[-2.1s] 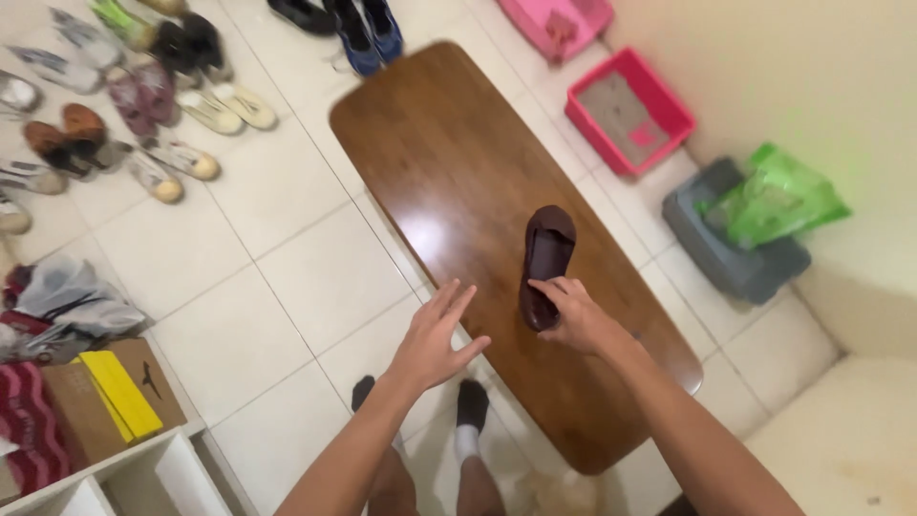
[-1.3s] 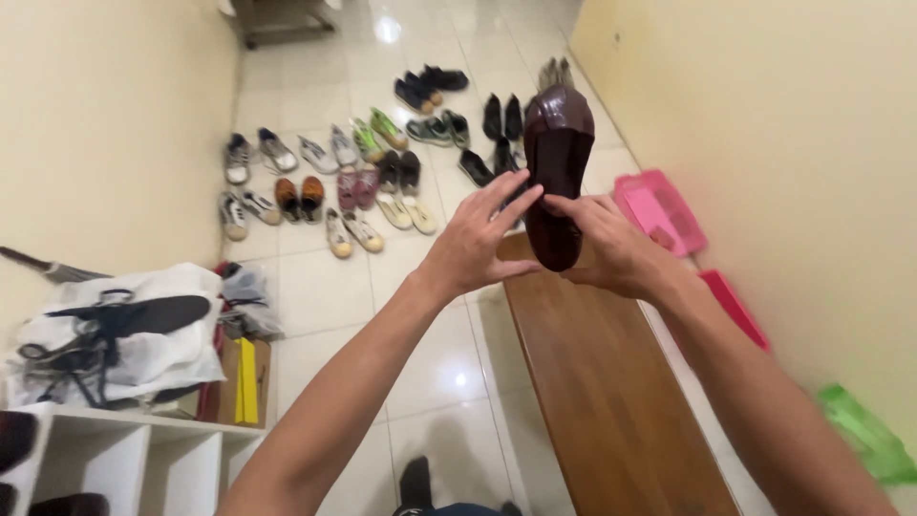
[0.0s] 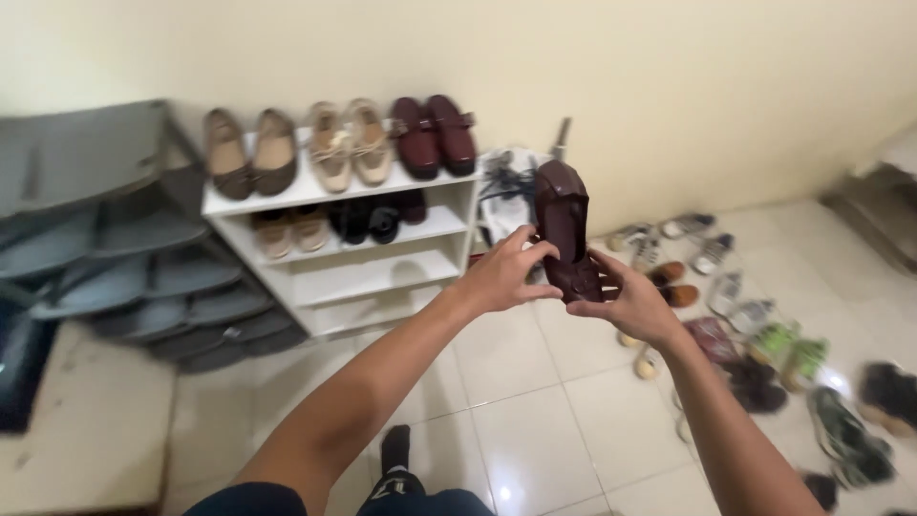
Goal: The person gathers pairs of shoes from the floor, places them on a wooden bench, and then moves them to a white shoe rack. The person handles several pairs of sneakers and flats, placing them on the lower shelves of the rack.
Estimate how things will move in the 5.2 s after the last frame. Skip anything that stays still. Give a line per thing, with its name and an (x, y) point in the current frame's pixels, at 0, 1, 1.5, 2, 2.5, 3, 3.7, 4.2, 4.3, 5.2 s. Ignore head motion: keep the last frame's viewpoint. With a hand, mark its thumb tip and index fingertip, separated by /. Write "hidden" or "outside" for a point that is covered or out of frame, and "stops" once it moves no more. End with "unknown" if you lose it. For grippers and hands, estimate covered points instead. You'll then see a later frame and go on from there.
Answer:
dark maroon loafer: (569, 229) (408, 207) (422, 176) (419, 164) (424, 158) (434, 173) stops
left hand: (559, 296)/(557, 258) (395, 249)/(395, 207) (398, 226)/(392, 197) (403, 219)/(399, 193) (406, 219)/(400, 194) (400, 221)/(395, 195) (373, 208)/(355, 166) (293, 183)/(271, 128) (294, 193)/(276, 130) (559, 246)/(560, 203)
right hand: (564, 314)/(590, 249) (424, 250)/(446, 238) (428, 206)/(448, 201) (441, 206)/(436, 191) (439, 194)/(436, 176) (442, 208)/(438, 185) (469, 179)/(462, 142) (444, 156)/(431, 118) (438, 154)/(426, 113) (693, 269)/(696, 241)

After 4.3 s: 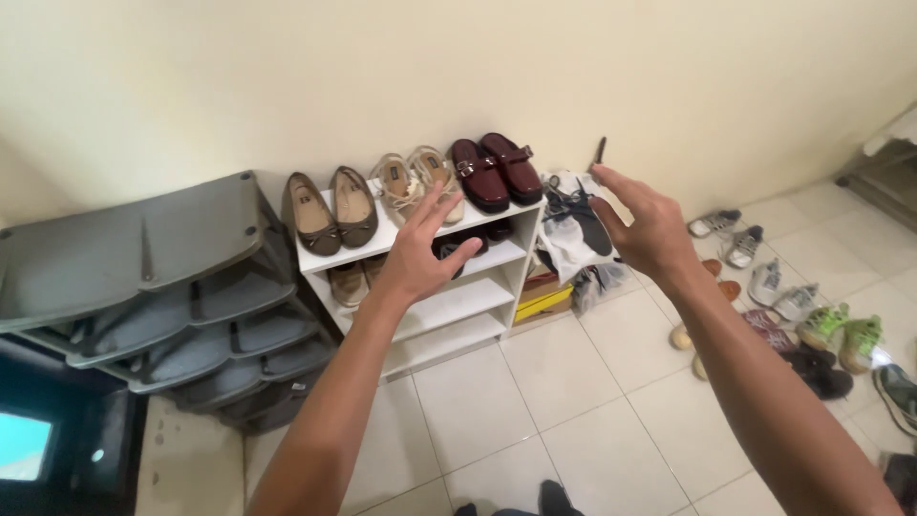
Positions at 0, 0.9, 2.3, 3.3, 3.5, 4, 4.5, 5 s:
left hand: (481, 244)/(460, 192) (707, 275)/(706, 237) (830, 230)/(835, 212) (819, 198)/(818, 171) (819, 191)/(815, 166) (809, 206)/(804, 181) (789, 214)/(782, 197) (740, 227)/(728, 216)
right hand: (592, 202)/(589, 168) (838, 288)/(840, 262) outside outside outside (880, 221)/(904, 203) (820, 232)/(831, 221) (779, 243)/(785, 235)

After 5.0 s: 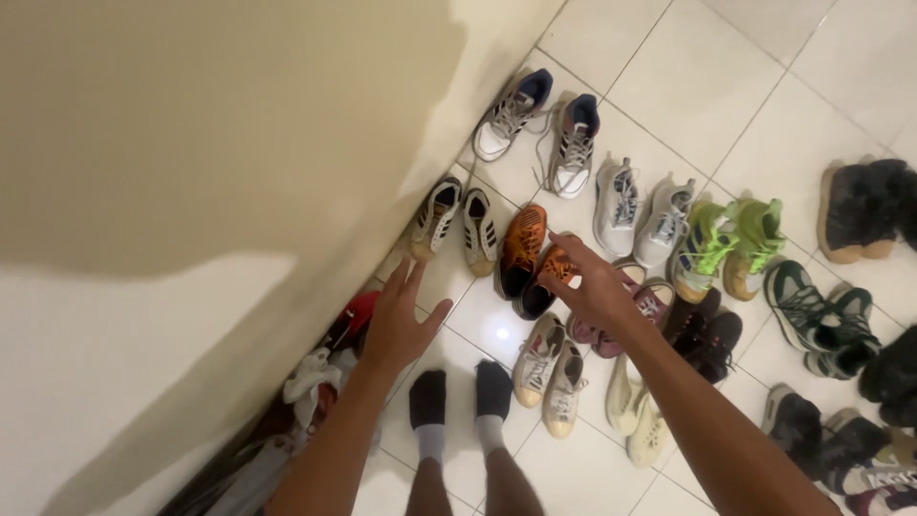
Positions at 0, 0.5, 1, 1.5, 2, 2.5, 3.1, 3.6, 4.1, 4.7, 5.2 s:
white sneaker with black stripes: (479, 229) (479, 229) (479, 229) (478, 230) (519, 228) (699, 304) outside outside outside outside outside
left hand: (452, 304)/(424, 258) (432, 272)/(409, 240) (437, 280)/(416, 252) (433, 286)/(414, 256) (457, 287)/(436, 246) (561, 401)/(537, 319) outside outside outside outside outside
right hand: (543, 282)/(551, 234) (476, 250)/(490, 215) (450, 255)/(478, 213) (450, 247)/(482, 214) (487, 264)/(524, 209) (687, 416)/(796, 310) outside outside outside outside outside

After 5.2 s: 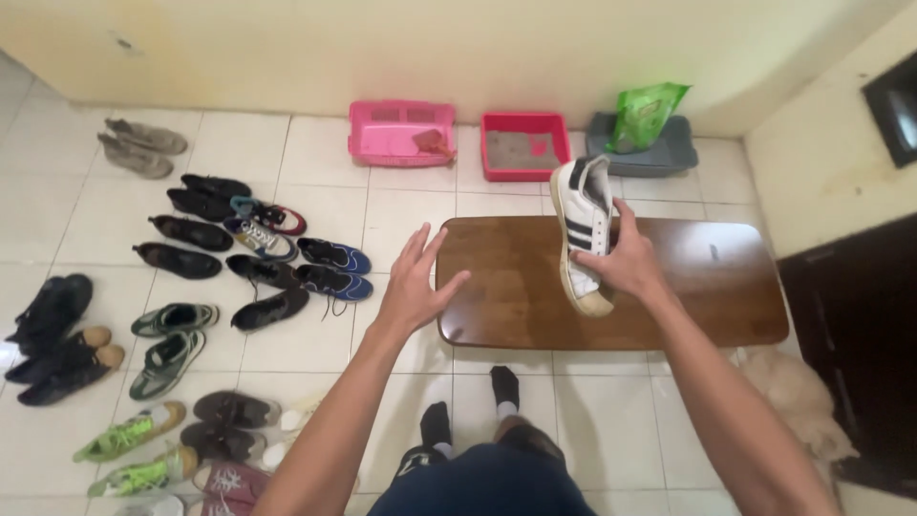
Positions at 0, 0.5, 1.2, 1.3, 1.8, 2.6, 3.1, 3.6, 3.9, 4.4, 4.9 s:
white sneaker with black stripes: (583, 232) (543, 221) (532, 241) (533, 240) (544, 249) (544, 249) (544, 249) (544, 249) hidden hidden hidden
left hand: (471, 277)/(445, 229) (488, 257)/(461, 226) (497, 244)/(474, 226) (496, 243)/(472, 226) (495, 245)/(470, 225) (466, 246)/(422, 216) (403, 295)/(331, 276) (306, 497)/outside outside outside outside
right hand: (574, 256)/(615, 200) (535, 246)/(566, 207) (526, 258)/(550, 225) (526, 257)/(551, 224) (531, 253)/(548, 223) (513, 180)/(515, 140) (430, 190)/(411, 141) (296, 319)/(238, 276) (201, 495)/(104, 487) outside outside

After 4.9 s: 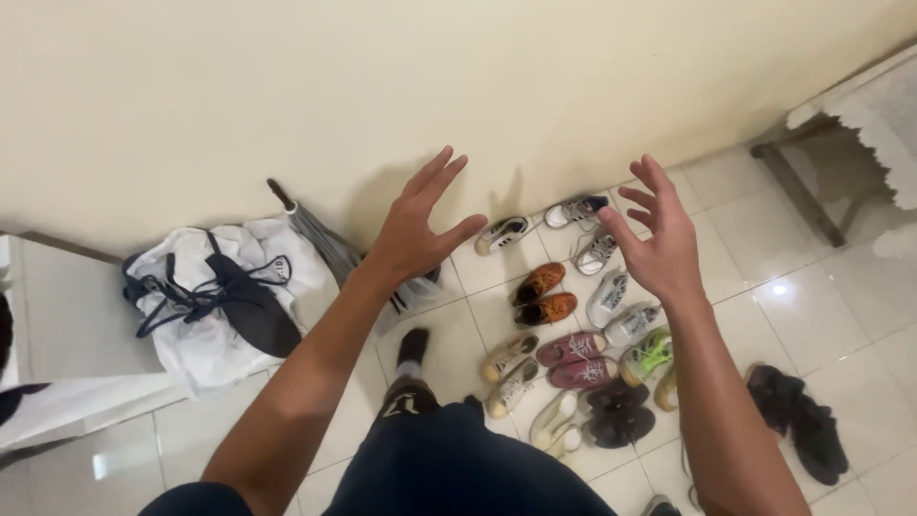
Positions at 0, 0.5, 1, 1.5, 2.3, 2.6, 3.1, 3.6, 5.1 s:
white sneaker with black stripes: (502, 234) (502, 234) (502, 234) (502, 234) (491, 220) (497, 216) (537, 213) (622, 254) outside
left hand: (484, 224)/(464, 160) (491, 177)/(484, 130) (499, 205)/(493, 180) (488, 214)/(483, 197) (482, 217)/(479, 200) (482, 213)/(479, 194) (512, 216)/(512, 187) (595, 259)/(609, 228) outside
right hand: (601, 213)/(650, 159) (550, 161)/(581, 129) (532, 203)/(549, 186) (502, 223)/(507, 209) (498, 223)/(495, 222) (506, 211)/(504, 213) (550, 216)/(548, 214) (639, 280)/(637, 260) outside

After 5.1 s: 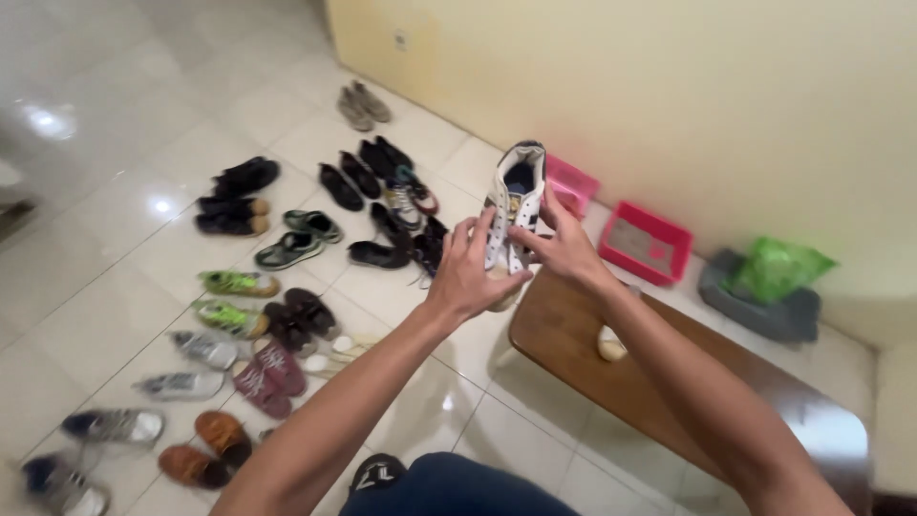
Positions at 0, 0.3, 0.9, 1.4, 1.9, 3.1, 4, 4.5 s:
white sneaker with black stripes: (513, 215) (579, 238) (615, 269) (604, 284) (596, 286) (605, 313) stops
left hand: (527, 277)/(491, 206) (566, 279)/(560, 224) (568, 256)/(566, 227) (569, 257)/(560, 242) (573, 257)/(564, 248) (588, 239)/(579, 219) (502, 190)/(472, 158) (316, 246)/(260, 221)
right hand: (506, 228)/(548, 177) (577, 252)/(615, 209) (612, 280)/(657, 252) (604, 284)/(634, 269) (599, 280)/(615, 271) (618, 259)/(623, 245) (571, 140)/(566, 141) (432, 146)/(430, 145)

